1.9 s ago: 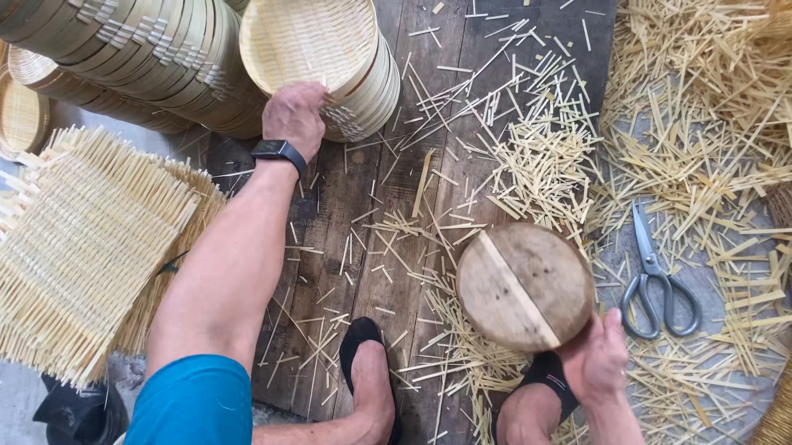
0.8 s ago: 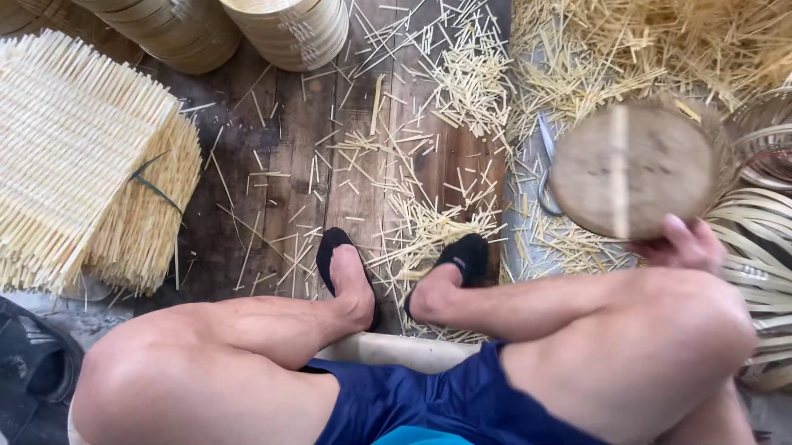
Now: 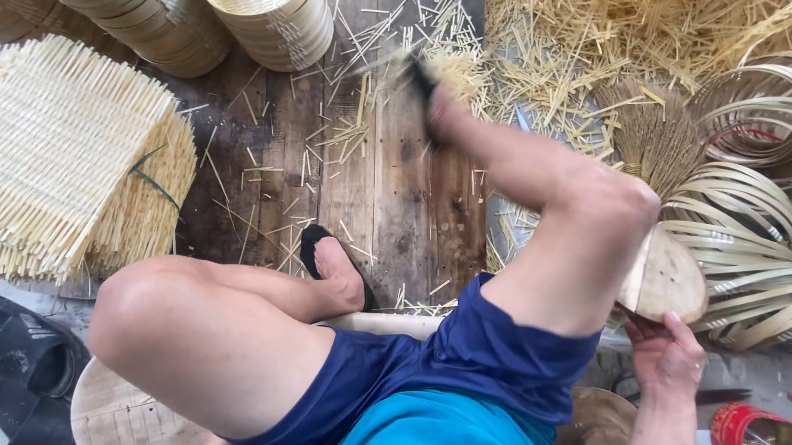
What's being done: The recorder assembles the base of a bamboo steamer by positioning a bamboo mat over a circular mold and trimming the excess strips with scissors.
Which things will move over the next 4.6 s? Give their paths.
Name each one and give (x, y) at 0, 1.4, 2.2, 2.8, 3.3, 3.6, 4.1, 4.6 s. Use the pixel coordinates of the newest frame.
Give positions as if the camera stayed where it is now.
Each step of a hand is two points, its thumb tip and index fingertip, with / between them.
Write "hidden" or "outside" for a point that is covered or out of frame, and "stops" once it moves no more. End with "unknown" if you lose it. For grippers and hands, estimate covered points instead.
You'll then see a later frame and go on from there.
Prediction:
round wooden mold: (656, 274) (415, 126) (415, 126) (415, 126) (415, 126) (415, 126) hidden hidden
woven bamboo mat: (68, 151) hidden (32, 141) outside (40, 145) outside (398, 137) (410, 137)
left hand: (478, 250)/(486, 236) (298, 263)/(295, 248) (120, 191)/(66, 159) outside (132, 196)/(79, 169) (99, 158)/(73, 109) (384, 206)/(404, 185) (356, 149)/(351, 142)
right hand: (673, 314)/(668, 289) (594, 246)/(590, 247) (550, 265)/(544, 267) (520, 260)/(515, 260) (505, 263)/(501, 266) (506, 236)/(501, 240) (450, 159)/(453, 157) (455, 160)/(460, 158)

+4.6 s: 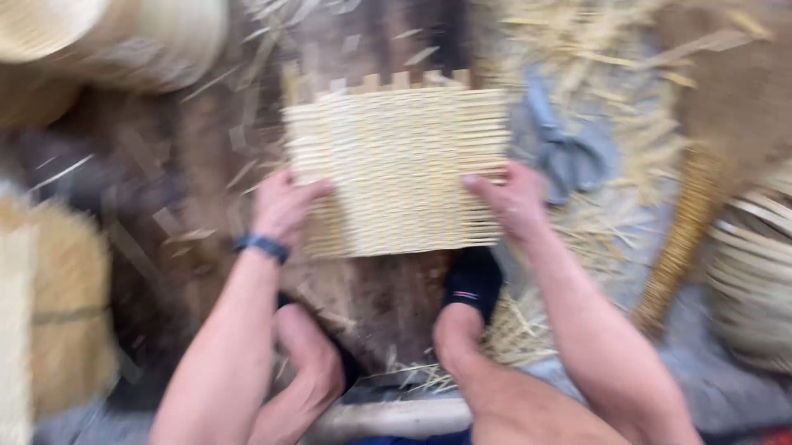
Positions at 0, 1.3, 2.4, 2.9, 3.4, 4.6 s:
thin bamboo hoop: hidden hidden (444, 167) (417, 213) (386, 171) (397, 178)
bunch of bamboo hoops: (752, 274) outside (674, 256) stops
left hand: (328, 188)/(319, 174) (241, 174)/(195, 154) (290, 176)/(320, 195) (309, 170)/(321, 201) (320, 180)/(313, 162) (328, 181)/(324, 174)
right hand: (463, 182)/(468, 170) (779, 314)/(787, 304) (600, 153)/(557, 205) (520, 134)/(526, 177) (449, 169)/(456, 160) (462, 173)/(467, 166)

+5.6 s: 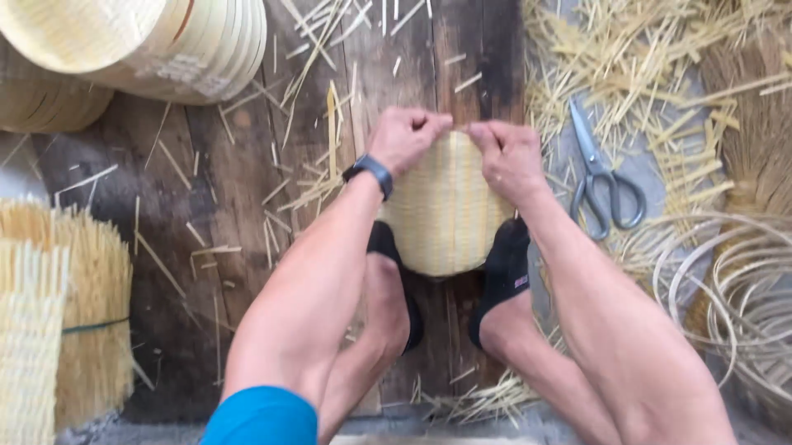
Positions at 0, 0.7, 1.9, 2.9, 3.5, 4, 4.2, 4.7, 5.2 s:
round wooden mold: hidden (423, 143) (418, 215) (414, 216) (410, 205) (424, 210) (428, 214) (423, 215) (423, 209)
grey metal scissors: (600, 174) (600, 174) (549, 201) (500, 205) (504, 185) (523, 188) (505, 188) (504, 183) (519, 179)
woven bamboo mat: (445, 201) (424, 162) (427, 224) (419, 224) (413, 213) (424, 215) (428, 218) (419, 217) (414, 208)
thin bamboo hoop: (445, 200) (432, 169) (421, 218) (415, 218) (410, 207) (424, 211) (428, 214) (423, 215) (423, 209)
left hand: (446, 118)/(441, 128) (440, 192)/(446, 186) (448, 232)/(437, 189) (398, 178)/(376, 161) (429, 222)/(402, 161) (433, 234)/(441, 174) (428, 242)/(453, 184) (413, 241)/(461, 205) (442, 257)/(444, 223)
right hand: (473, 121)/(473, 123) (632, 228)/(628, 236) (517, 223)/(530, 226) (507, 219)/(531, 212) (531, 202)/(550, 196) (542, 193)/(560, 198) (516, 197)/(545, 189) (525, 193)/(545, 192) (532, 194)/(559, 193)

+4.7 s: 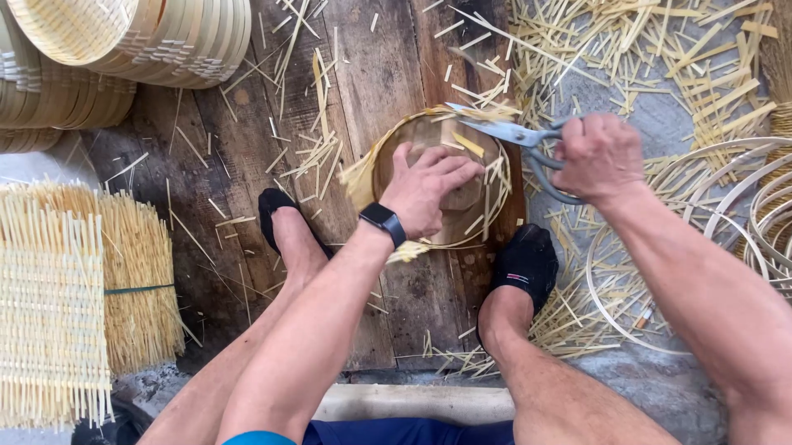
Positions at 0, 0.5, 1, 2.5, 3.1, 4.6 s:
round wooden mold: (438, 179) (437, 173) (439, 184) (470, 185) (453, 184) (446, 190)
grey metal scissors: (530, 138) (546, 132) (559, 161) (571, 126) (522, 128) (537, 139)
woven bamboo mat: (433, 182) (427, 172) (429, 177) (461, 180) (453, 177) (446, 190)
thin bamboo hoop: (438, 179) (437, 173) (439, 184) (470, 185) (453, 184) (446, 190)
left hand: (430, 208)/(479, 166) (459, 223)/(460, 187) (481, 199)/(404, 151) (494, 210)/(430, 158) (456, 209)/(450, 141) (448, 245)/(469, 208)
right hand: (559, 148)/(583, 146) (566, 149)/(600, 146) (570, 192)/(608, 162) (585, 154)/(628, 119) (546, 139)/(580, 127) (574, 143)/(589, 144)

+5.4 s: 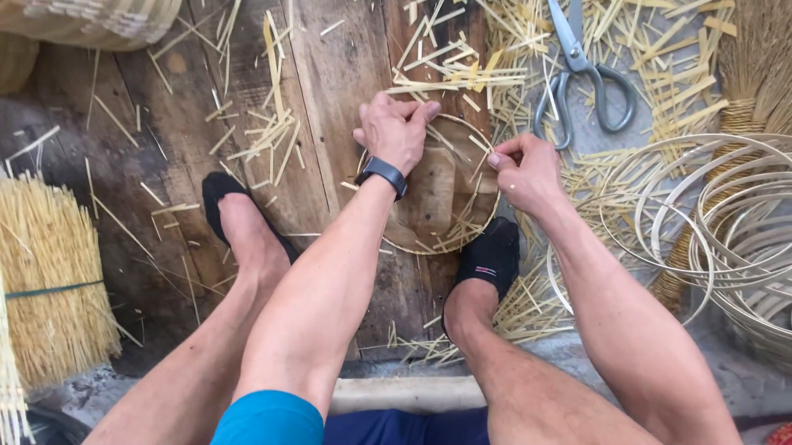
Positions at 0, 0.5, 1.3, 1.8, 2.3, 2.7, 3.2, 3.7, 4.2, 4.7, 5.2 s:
round wooden mold: (431, 185) (437, 188) (431, 152) (477, 167) (562, 168) (525, 183) (475, 179) (443, 131) (434, 129) (421, 142) hidden
woven bamboo mat: (431, 185) (436, 189) (429, 155) (411, 158) (383, 165) outside outside outside stops
woven bamboo mat: (10, 377) (10, 377) (10, 377) (10, 377) (10, 377) (10, 377) (10, 377) (10, 377) outside outside (304, 178)
thin bamboo hoop: (431, 185) (435, 190) (428, 157) (408, 161) (380, 167) outside outside outside stops
left hand: (438, 110)/(425, 112) (376, 181)/(374, 174) (385, 202)/(384, 191) (357, 163)/(376, 149) (472, 195)/(431, 149) (268, 113)/(274, 91) (17, 0)/(37, 3) (196, 92)/(192, 74) (234, 207)/(262, 209) (224, 223)/(254, 223) (331, 244)/(339, 205)
right hand: (494, 160)/(500, 157) (497, 187)/(500, 185) (485, 185)/(493, 178) (504, 187)/(503, 177) (609, 194)/(561, 173) (569, 196)/(532, 179) (561, 165)/(516, 155) (523, 148)/(493, 137) (511, 149)/(470, 155) (495, 171)/(463, 190) (603, 142)/(523, 151)

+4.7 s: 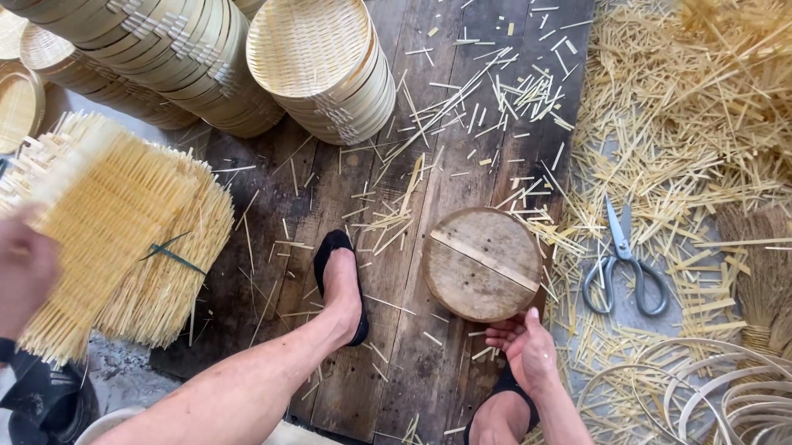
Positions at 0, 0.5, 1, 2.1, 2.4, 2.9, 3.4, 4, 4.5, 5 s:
woven bamboo mat: (87, 229) (454, 239) (487, 270) (512, 274) (512, 274) (512, 274) (512, 274) (512, 274) (512, 274) (514, 247)
thin bamboo hoop: hidden hidden hidden (672, 356) (577, 287) (537, 264) (500, 257) (501, 261) (504, 263) (511, 256)
left hand: (336, 256)/(350, 266) (422, 300)/(440, 274) (424, 257)/(410, 242) (537, 228)/(548, 261) (491, 214)/(503, 234) (471, 195)/(476, 216) (442, 238)/(444, 226) (443, 235)/(440, 227) (446, 237)/(443, 226) (513, 217)/(514, 202)
right hand: (535, 307)/(501, 313) (631, 305)/(571, 294) (537, 291)/(545, 277) outside/(669, 425) (670, 334)/(668, 312) (650, 259)/(626, 282) (560, 277)/(567, 271) (560, 280)/(569, 276) (565, 281)/(572, 279) (452, 319)/(478, 259)

